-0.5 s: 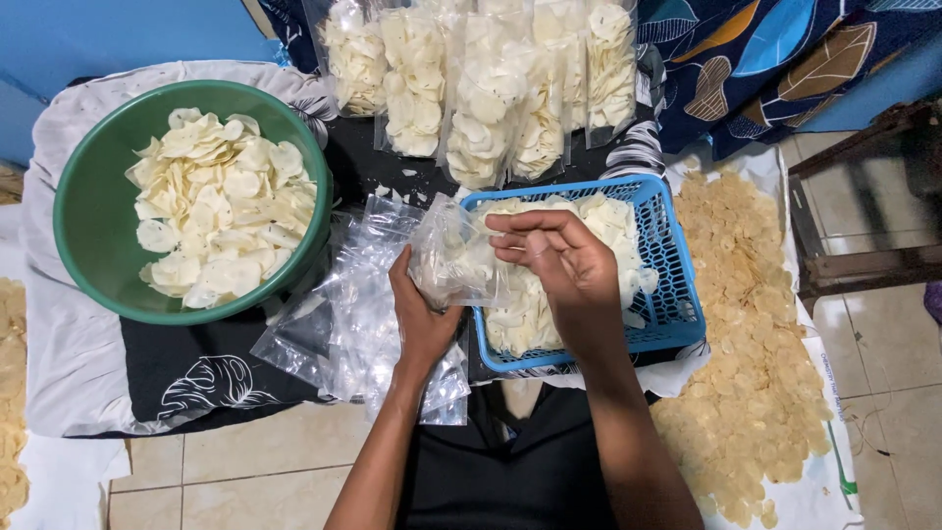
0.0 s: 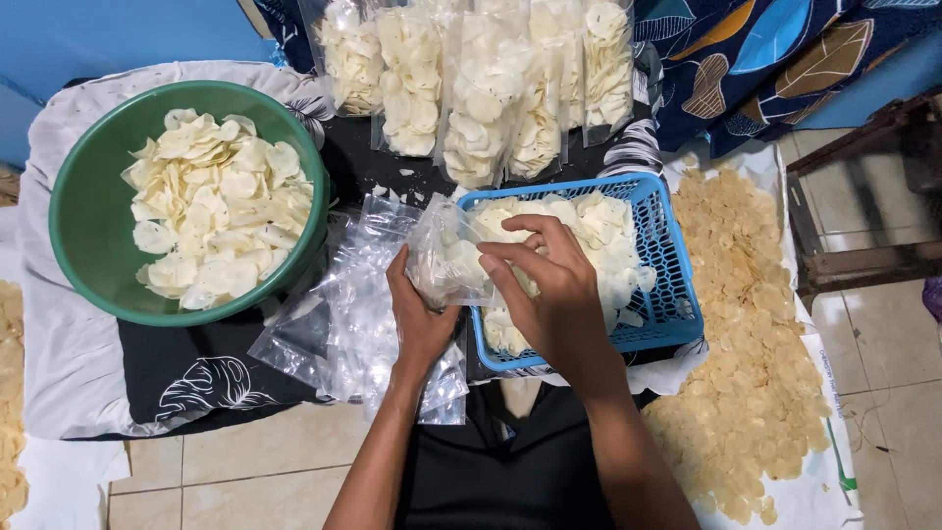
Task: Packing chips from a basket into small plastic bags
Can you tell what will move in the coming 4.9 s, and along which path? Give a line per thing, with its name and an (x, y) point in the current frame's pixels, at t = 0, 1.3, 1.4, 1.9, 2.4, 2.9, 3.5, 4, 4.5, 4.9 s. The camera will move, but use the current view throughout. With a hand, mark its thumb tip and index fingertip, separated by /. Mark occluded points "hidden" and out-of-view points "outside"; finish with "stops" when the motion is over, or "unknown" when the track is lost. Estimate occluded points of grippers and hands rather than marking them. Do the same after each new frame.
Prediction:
clear plastic bag partly filled with chips: (447, 256) (476, 262) (493, 262) (494, 286) (430, 287) (429, 290) (442, 277) stops
small bunch of white chips: hidden hidden hidden hidden hidden hidden hidden (563, 252) (582, 261) (516, 292)
left hand: (462, 291)/(409, 242) (503, 301)/(416, 238) (511, 328)/(429, 239) (515, 344)/(437, 239) (474, 320)/(390, 267) (468, 312)/(422, 258) (461, 292)/(395, 235) (461, 296)/(402, 238) (459, 295)/(413, 245) (456, 294)/(412, 244)
right hand: (484, 254)/(477, 246) (508, 315)/(518, 280) (526, 307)/(529, 299) (508, 345)/(501, 341) (530, 393)/(545, 313) (532, 341)/(540, 296) (552, 229)/(557, 206) (582, 250)/(570, 256) (592, 259)/(584, 256) (534, 294)/(537, 283)

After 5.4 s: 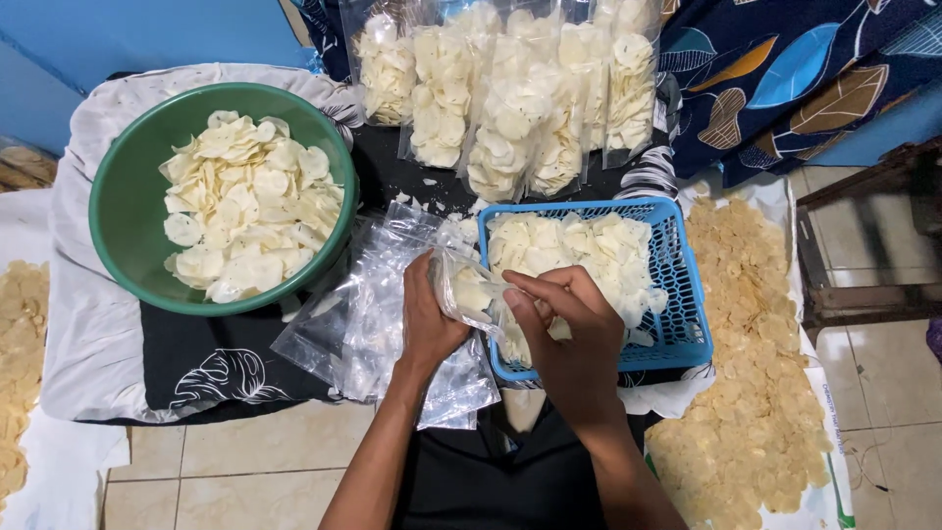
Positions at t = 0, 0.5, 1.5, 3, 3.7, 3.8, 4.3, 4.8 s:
small bunch of white chips: hidden hidden (616, 263) (499, 277) hidden hidden hidden hidden
small bunch of white chips: hidden hidden hidden hidden hidden hidden (584, 261) (554, 271)
right hand: (509, 289)/(503, 271) (601, 272)/(602, 257) (611, 267)/(624, 250) (504, 285)/(512, 270) (560, 287)/(575, 250) (548, 288)/(559, 252) (593, 269)/(590, 270) (570, 274)/(580, 261)

